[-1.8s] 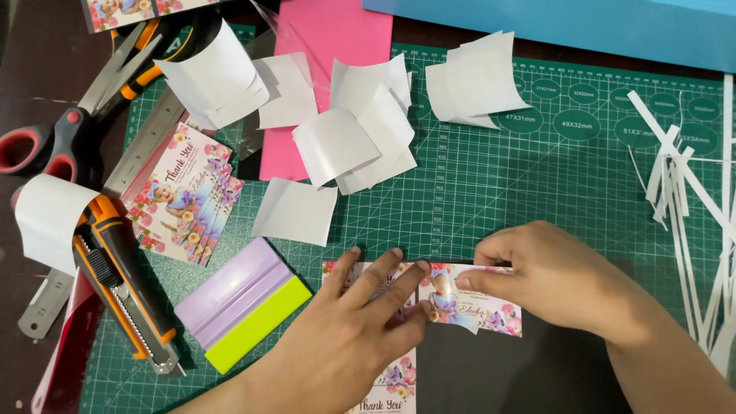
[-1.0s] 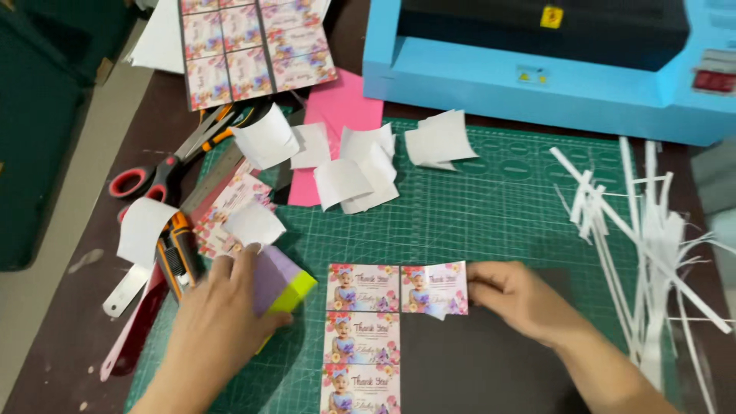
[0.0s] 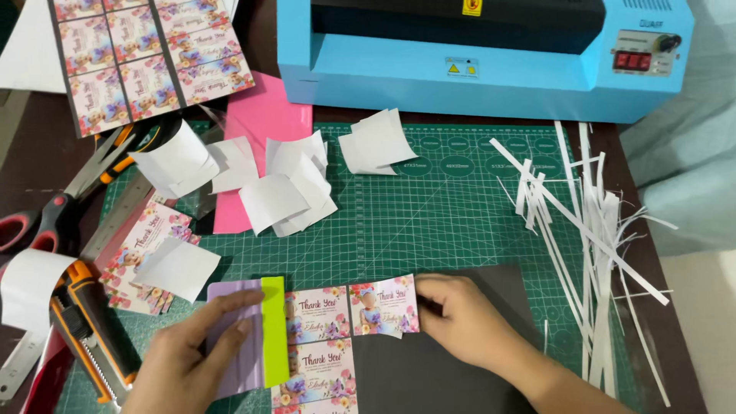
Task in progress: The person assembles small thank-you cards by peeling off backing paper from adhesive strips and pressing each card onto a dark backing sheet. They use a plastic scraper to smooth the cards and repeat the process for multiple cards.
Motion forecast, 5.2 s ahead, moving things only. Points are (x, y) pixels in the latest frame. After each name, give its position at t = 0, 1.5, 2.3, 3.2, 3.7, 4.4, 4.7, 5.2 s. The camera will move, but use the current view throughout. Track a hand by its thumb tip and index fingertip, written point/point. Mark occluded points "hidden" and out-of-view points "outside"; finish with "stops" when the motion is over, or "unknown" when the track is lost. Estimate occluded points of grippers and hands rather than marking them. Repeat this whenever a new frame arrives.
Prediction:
purple and lime plastic scraper: (247, 336) (345, 313) (411, 302) (198, 359) (191, 365) stops
floral thank-you card: (147, 247) (147, 247) (147, 247) (141, 234) (130, 202) (370, 355) (355, 373) (360, 380)
white backing paper with folded edge: hidden (421, 313) (509, 195) (415, 236) stops
left hand: (243, 326)/(262, 300) (357, 312)/(364, 307) (425, 305)/(433, 300) (166, 366)/(191, 298) (77, 241)/(65, 234) outside outside outside
right hand: (407, 307)/(389, 310) (418, 304)/(411, 296) (508, 209)/(504, 182) (161, 235)/(152, 211) (104, 185)/(112, 175) (377, 406)/(382, 396) outside outside

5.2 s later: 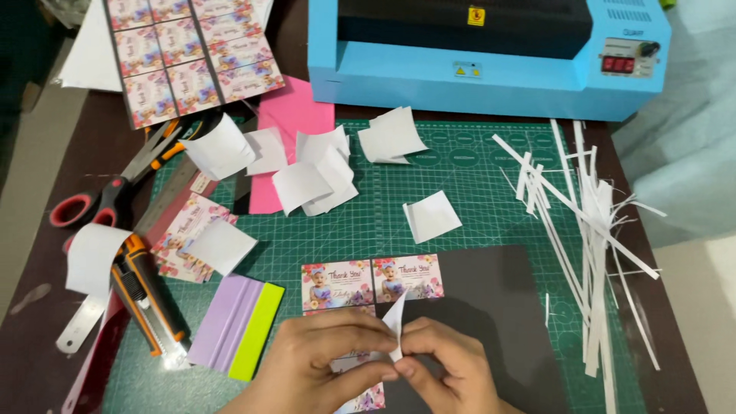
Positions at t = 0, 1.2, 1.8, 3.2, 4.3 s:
left hand: (398, 372)/(398, 348) (394, 369)/(396, 352) (393, 367)/(396, 357) (395, 364)/(399, 359) (388, 357)/(386, 358)

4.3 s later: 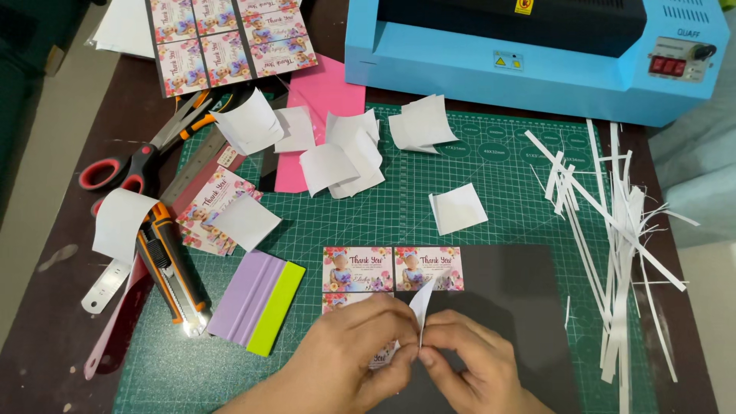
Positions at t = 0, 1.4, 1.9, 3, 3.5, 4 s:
floral thank-you card: (419, 313) (437, 336) (454, 308) (438, 324) stops
left hand: (414, 344)/(414, 344) (429, 345)/(410, 336) (405, 389)/(378, 346) (380, 327)/(382, 309) (385, 331)/(390, 309) (402, 348)/(410, 311)
right hand: (425, 349)/(420, 347) (440, 341)/(462, 308) (452, 293)/(459, 308) (432, 305)/(456, 320) stops

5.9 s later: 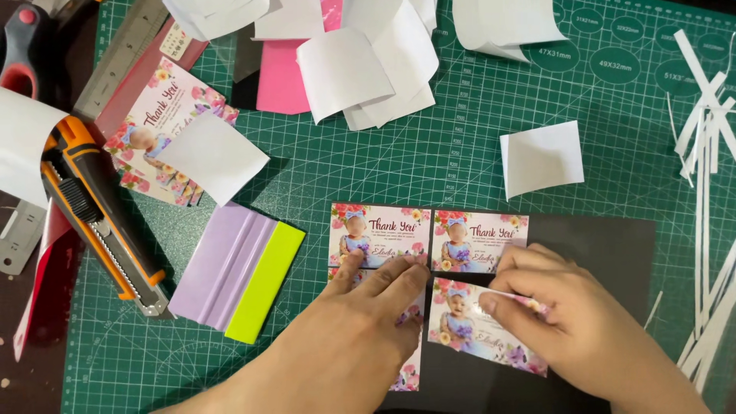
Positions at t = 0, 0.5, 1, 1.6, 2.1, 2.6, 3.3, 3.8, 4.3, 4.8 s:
purple and lime plastic scraper: (237, 271) (237, 271) (237, 271) (237, 271) (237, 271) (240, 254) (380, 297) (395, 286) (432, 282) (483, 276)
floral thank-you card: (488, 324) (481, 318) (482, 314) (482, 315) (481, 315) (473, 294) (453, 271) (450, 279) (462, 288) (462, 288)
white backing paper with folded edge: hidden hidden hidden hidden hidden hidden hidden (478, 350) (642, 319) (701, 232)
left hand: (391, 352)/(404, 332) (400, 335)/(412, 312) (409, 346)/(430, 311) (415, 355)/(427, 315) (425, 351)/(433, 311) (281, 281)/(285, 279) (398, 315)/(367, 265) (416, 303)/(380, 254) (463, 297)/(420, 238) (516, 283)/(481, 233)
right hand: (484, 297)/(510, 329) (475, 292)/(508, 320) (476, 290)/(511, 315) (479, 290)/(503, 314) (478, 292)/(499, 313) (514, 285)/(478, 273) (482, 314)/(482, 302) (479, 321)/(479, 311) (663, 271)/(649, 280) (692, 213)/(693, 224)

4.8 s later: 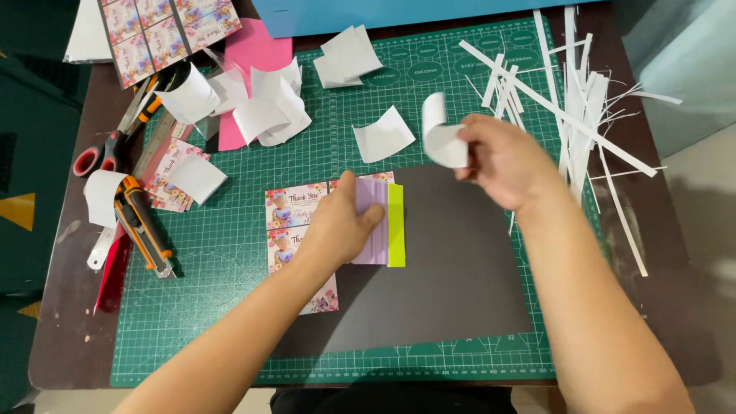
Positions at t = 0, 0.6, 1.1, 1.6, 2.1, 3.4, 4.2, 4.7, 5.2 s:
purple and lime plastic scraper: (376, 222) (308, 228) (109, 177) (194, 234) stops
floral thank-you card: (176, 171) (176, 171) (176, 171) (177, 169) (158, 133) (314, 216) (318, 220) (317, 238) (311, 251)
white backing paper with folded edge: (443, 136) (434, 145) (367, 143) (369, 135) stops
left hand: (379, 211)/(360, 190) (303, 214)/(289, 196) (87, 158)/(89, 161) (156, 192)/(165, 196) (122, 140)/(117, 137) (297, 233)/(298, 214) (289, 237)/(293, 229) (294, 214)/(300, 227) (301, 218)/(310, 232)
right hand: (458, 132)/(461, 138) (452, 141)/(454, 146) (348, 127)/(350, 100) (160, 165)/(171, 135) (155, 108)/(161, 96) (323, 229)/(338, 235) (321, 241)/(321, 242) (326, 244)/(335, 231) (321, 243)/(327, 229)

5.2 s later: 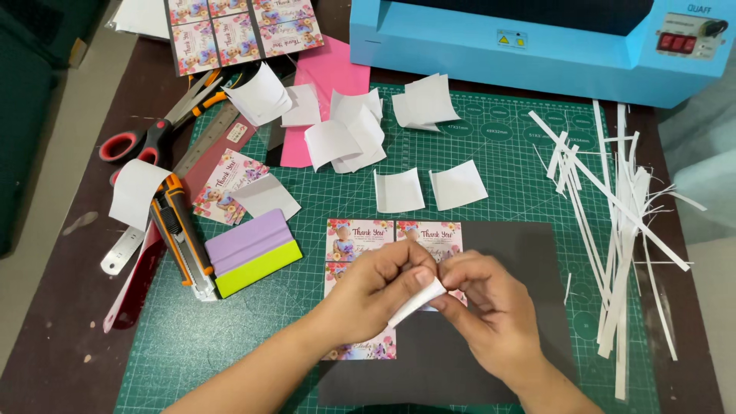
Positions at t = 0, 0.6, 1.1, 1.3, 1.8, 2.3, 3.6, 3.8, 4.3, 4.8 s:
purple and lime plastic scraper: (253, 252) (253, 252) (261, 243) (262, 253) (261, 246) (283, 259) (380, 338) (374, 332) (384, 334) (382, 336)
floral thank-you card: (416, 302) (432, 286) (460, 332) (450, 344) (447, 346) (449, 347) (447, 347) (446, 347) (448, 347) (424, 336)
left hand: (430, 273)/(430, 286) (434, 283)/(409, 284) (277, 270)/(244, 227) (274, 252)/(249, 220) (250, 232)/(242, 177) (271, 253)/(291, 247) (387, 346)/(387, 341) (377, 340)/(380, 334) (389, 343)/(388, 338) (386, 341)/(385, 335)
right hand: (436, 298)/(447, 285) (450, 290)/(447, 266) (453, 320)/(474, 338) (440, 333)/(453, 349) (438, 335)/(469, 344) (439, 338)/(476, 345) (437, 336)/(477, 338) (436, 335)/(474, 343) (438, 335)/(480, 335) (456, 315)/(432, 324)

